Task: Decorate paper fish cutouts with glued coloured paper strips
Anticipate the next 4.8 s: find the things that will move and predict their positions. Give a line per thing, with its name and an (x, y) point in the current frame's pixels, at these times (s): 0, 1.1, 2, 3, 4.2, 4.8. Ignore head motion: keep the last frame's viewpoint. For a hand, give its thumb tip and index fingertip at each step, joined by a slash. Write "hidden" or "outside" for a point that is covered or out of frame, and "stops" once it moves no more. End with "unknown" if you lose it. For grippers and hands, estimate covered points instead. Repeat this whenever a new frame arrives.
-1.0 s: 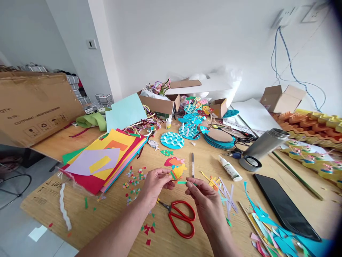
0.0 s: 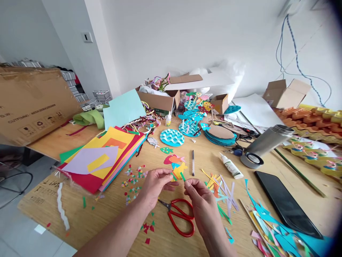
yellow paper fish cutout: (179, 172) (179, 179) stops
green paper strip: (183, 177) (181, 179) (178, 181) (178, 182) stops
left hand: (178, 176)/(176, 173) (181, 179)/(180, 178) (180, 181)/(179, 178) (179, 179)/(179, 179) (176, 179)/(176, 181) (178, 180)/(177, 184)
right hand: (185, 182)/(185, 185) (184, 183)/(185, 187) (183, 183)/(183, 188) (181, 184)/(183, 189) (180, 184)/(178, 190) (178, 183)/(177, 189)

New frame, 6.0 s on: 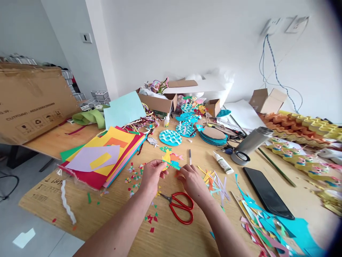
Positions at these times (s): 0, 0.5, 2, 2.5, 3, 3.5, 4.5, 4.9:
yellow paper fish cutout: (166, 159) (166, 160) (181, 169) (181, 169) (181, 169) (177, 167) (178, 169) (182, 171)
green paper strip: (172, 164) (173, 166) (184, 180) (185, 180) (185, 180) (182, 177) (182, 180) (185, 183)
left hand: (169, 163)/(167, 165) (169, 163)/(168, 165) (181, 174)/(181, 175) (182, 174)/(180, 175) (183, 174)/(181, 175) (180, 171)/(176, 173) (180, 172)/(179, 172) (184, 175)/(183, 175)
right hand: (180, 175)/(177, 175) (183, 174)/(181, 177) (185, 172)/(186, 181) (187, 173)/(188, 176) (186, 174)/(185, 178) (194, 170)/(194, 173) (192, 171)/(195, 173) (187, 173)/(189, 175)

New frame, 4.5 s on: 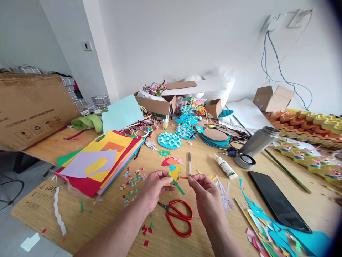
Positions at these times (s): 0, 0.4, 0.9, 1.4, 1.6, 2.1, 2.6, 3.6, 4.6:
orange paper strip: (184, 178) (184, 179) (183, 183) (176, 179) stops
right hand: (189, 176)/(192, 178) (183, 179)/(186, 181) (180, 184)/(181, 183) (179, 182)/(181, 184) (179, 182)/(179, 185) (179, 181)/(176, 185) (178, 182)/(178, 185) (179, 180)/(180, 184) (177, 182)/(177, 185)

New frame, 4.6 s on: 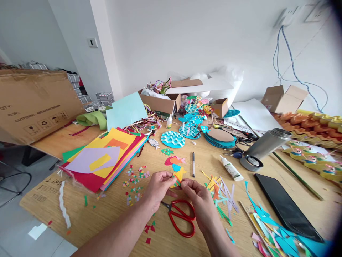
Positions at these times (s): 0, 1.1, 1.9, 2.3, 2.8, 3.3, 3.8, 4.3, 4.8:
yellow paper fish cutout: (179, 176) (178, 177) (178, 178) (179, 178) (178, 178) (177, 177) (169, 170) (163, 165) (163, 165)
green paper strip: (178, 182) (177, 182) (179, 185) hidden hidden hidden (179, 172) (173, 164) (172, 164)
orange paper strip: (178, 178) (177, 179) hidden hidden hidden hidden hidden (172, 162) (172, 162)
red-handled scissors: (178, 215) (178, 215) (178, 215) (178, 215) (178, 215) (178, 215) (178, 215) (184, 196) (180, 191)
left hand: (180, 178)/(178, 179) (179, 178)/(178, 180) (180, 180)/(177, 185) (181, 181)/(177, 186) (180, 180)/(178, 185) (180, 181)/(177, 186) (174, 173)/(172, 176) (168, 167)/(166, 171) (169, 167)/(167, 169)
right hand: (181, 182)/(180, 185) (179, 183)/(178, 186) (180, 181)/(180, 189) (178, 183)/(179, 190) (180, 183)/(179, 190) (180, 183)/(180, 188) (186, 209)/(185, 207) (187, 199)/(187, 203) (175, 193)/(181, 196)

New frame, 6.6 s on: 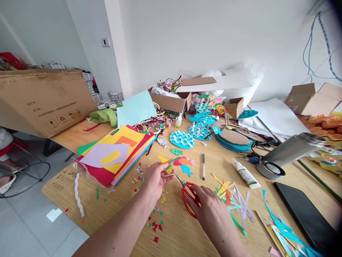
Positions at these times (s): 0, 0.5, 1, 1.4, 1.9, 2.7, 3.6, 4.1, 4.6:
yellow paper fish cutout: (166, 164) (172, 165) (173, 166) (173, 166) (173, 166) (175, 168) stops
green paper strip: (173, 161) (182, 163) (183, 166) (183, 166) (184, 166) (185, 168) (186, 168) hidden hidden
left hand: (169, 165)/(167, 164) (179, 167)/(176, 167) (179, 168)/(178, 169) (180, 168)/(178, 169) (180, 168)/(178, 171) (182, 170)/(180, 173) stops
right hand: (187, 194)/(187, 190) (187, 192)/(187, 191) (188, 192)/(187, 191) (188, 192)/(188, 191) (188, 192)/(187, 192) (188, 192)/(187, 192) (185, 191)/(186, 201) stops

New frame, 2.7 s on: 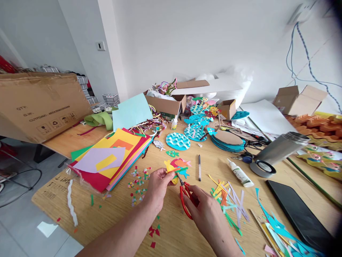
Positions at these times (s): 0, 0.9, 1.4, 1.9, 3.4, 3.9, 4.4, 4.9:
red-handled scissors: (185, 195) (186, 198) (188, 199) stops
right hand: (184, 194)/(184, 194) (181, 193)/(183, 203) (179, 195)/(183, 205) (179, 195)/(183, 204) (180, 195)/(181, 203) (180, 194)/(182, 205) (180, 194)/(184, 205) (181, 194)/(188, 207)

